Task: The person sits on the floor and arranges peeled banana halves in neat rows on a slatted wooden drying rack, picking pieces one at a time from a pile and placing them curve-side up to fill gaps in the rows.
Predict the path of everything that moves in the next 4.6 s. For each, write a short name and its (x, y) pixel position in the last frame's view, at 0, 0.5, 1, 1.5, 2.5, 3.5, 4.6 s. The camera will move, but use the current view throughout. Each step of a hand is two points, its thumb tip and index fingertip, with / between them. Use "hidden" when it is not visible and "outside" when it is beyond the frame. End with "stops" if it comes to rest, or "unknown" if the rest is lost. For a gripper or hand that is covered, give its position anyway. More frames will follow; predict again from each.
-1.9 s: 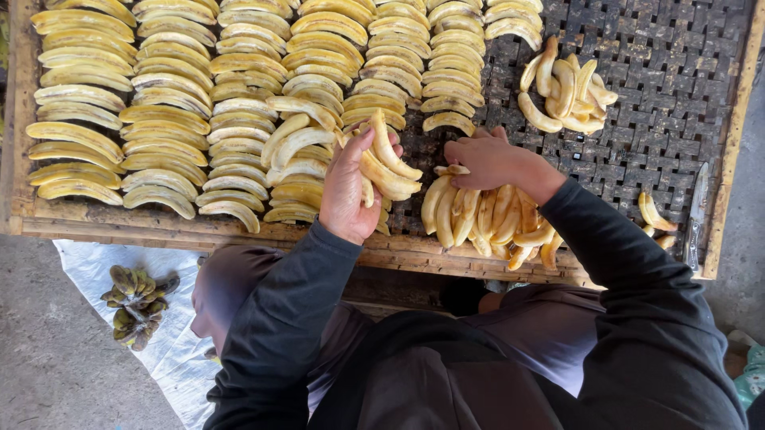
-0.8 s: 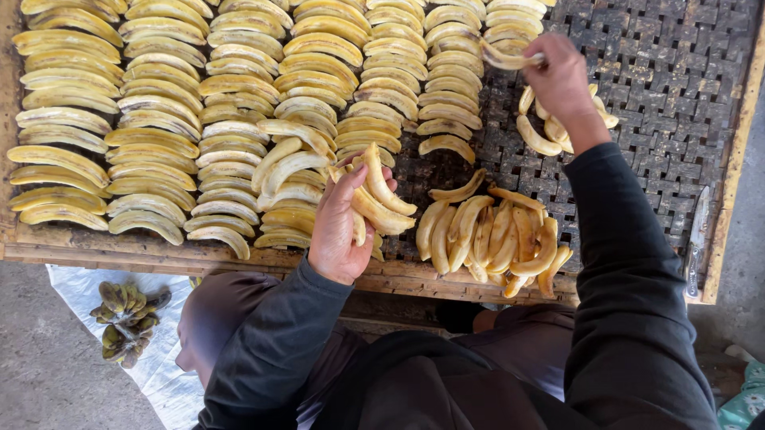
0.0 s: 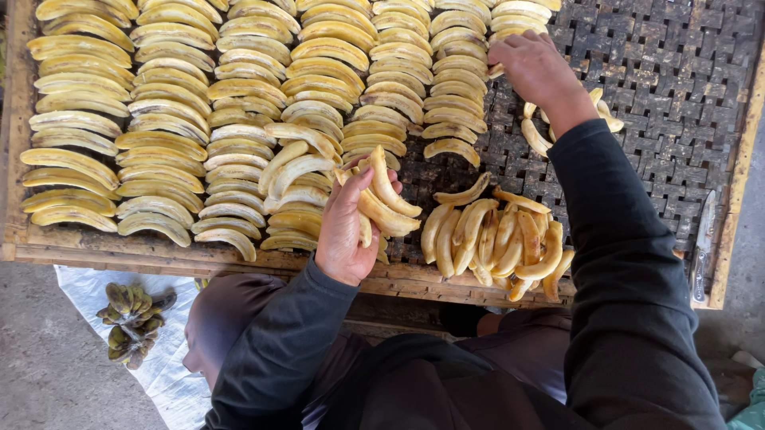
bunch of peeled banana halves: (381, 201) (381, 198) (380, 193) (381, 193) (383, 198) (345, 170) (285, 152)
peeled banana half: (464, 195) (464, 195) (456, 193) (449, 192) (535, 68) (524, 83) (524, 83)
peeled banana half: (432, 231) (432, 231) (432, 231) (432, 231) (432, 231) (427, 228) (344, 200)
peeled banana half: (470, 233) (470, 233) (470, 233) (470, 233) (470, 233) (470, 233) (468, 210)
left hand: (364, 171)/(372, 157) (364, 170)/(372, 156) (362, 162)/(374, 149) (363, 161)/(374, 149) (364, 168)/(376, 155) (317, 136)/(334, 129) (234, 123)/(254, 110)
right hand: (508, 64)/(496, 63) (487, 129)/(488, 120) (446, 211)/(436, 193) (439, 198)/(424, 195) (541, 59)/(544, 51) (422, 225)/(430, 185) (456, 204)/(445, 182)

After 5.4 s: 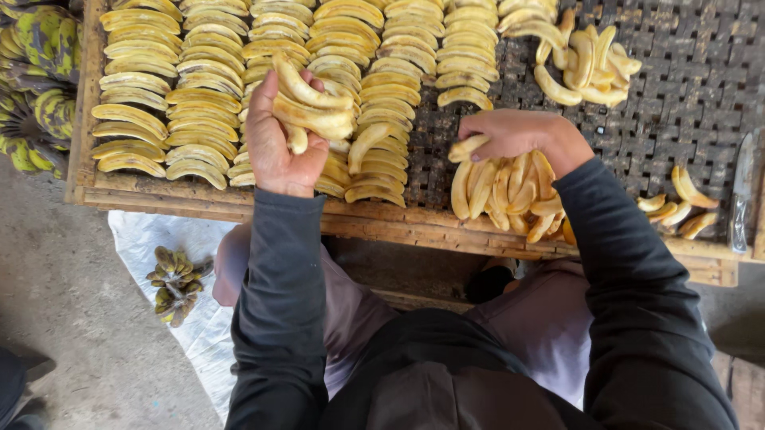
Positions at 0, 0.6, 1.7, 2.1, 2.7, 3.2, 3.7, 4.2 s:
bunch of peeled banana halves: (311, 107) (310, 103) (297, 99) (295, 105) (295, 106) (293, 112) (300, 111) (311, 107)
peeled banana half: (460, 189) (460, 189) (460, 189) (461, 198) (436, 153) (424, 196) (432, 197) (432, 197)
peeled banana half: (470, 147) hidden (356, 122) (361, 126) stops
left hand: (266, 72)/(285, 69) (264, 75)/(284, 66) (248, 74)/(267, 65) (247, 78)/(268, 71) (246, 78)/(268, 71) (245, 80)/(267, 71) (255, 78)/(275, 70) (268, 75)/(285, 65)
right hand: (469, 162)/(464, 146) (471, 191)/(455, 175) (356, 130)/(354, 105) (477, 192)/(454, 187) (431, 173)/(436, 154) (433, 208)/(421, 183) (430, 198)/(432, 180) (433, 182)/(436, 175)

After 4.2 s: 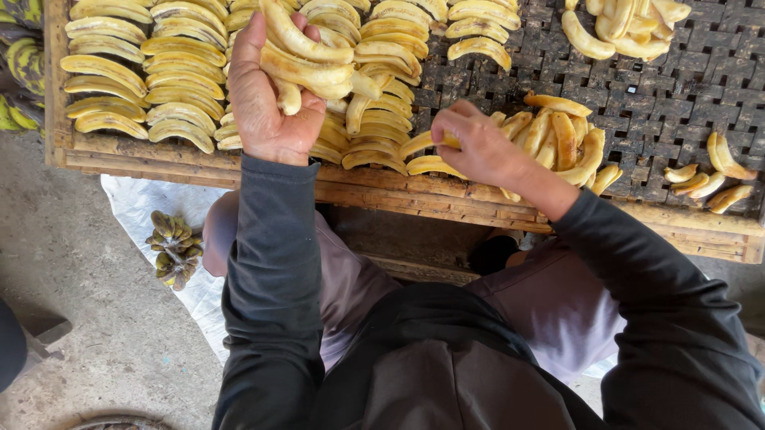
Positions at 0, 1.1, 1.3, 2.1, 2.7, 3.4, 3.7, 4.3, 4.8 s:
bunch of peeled banana halves: (304, 61) (307, 63) (311, 63) (317, 63) (319, 64) (327, 64) (330, 68) (332, 70) (337, 70)
peeled banana half: (427, 141) (441, 150) stops
peeled banana half: (496, 122) (484, 145) (482, 153) (430, 131) stops
left hand: (252, 21)/(272, 9) (258, 23)/(280, 13) (261, 21)/(282, 13) (267, 25)/(288, 17) (266, 22)/(291, 15) (276, 20)/(306, 20) (280, 22)/(307, 18) (283, 22)/(309, 16) (286, 25)/(311, 19)
right hand: (440, 148)/(443, 140) (518, 147)/(486, 141) (505, 141)/(480, 136) (435, 140)/(430, 119) (440, 119)/(444, 101) (461, 120)/(467, 113) (454, 124)/(462, 119) (416, 147)/(419, 138) (458, 126)/(438, 106)

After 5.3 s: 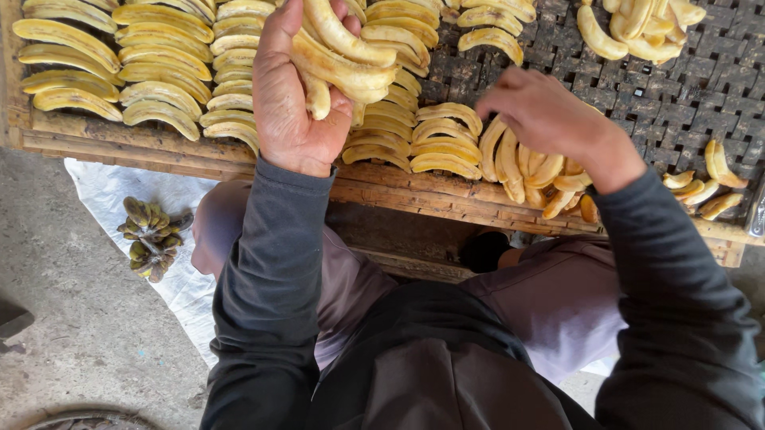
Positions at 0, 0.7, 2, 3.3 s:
peeled banana half: (491, 146) (495, 147) (438, 98) (451, 98)
left hand: (288, 7)/(315, 4) outside (303, 5)/outside (306, 8)/outside
right hand: (500, 123)/(478, 117) (496, 154)/(491, 131) (435, 107)/(439, 87) (510, 57)/(507, 54)

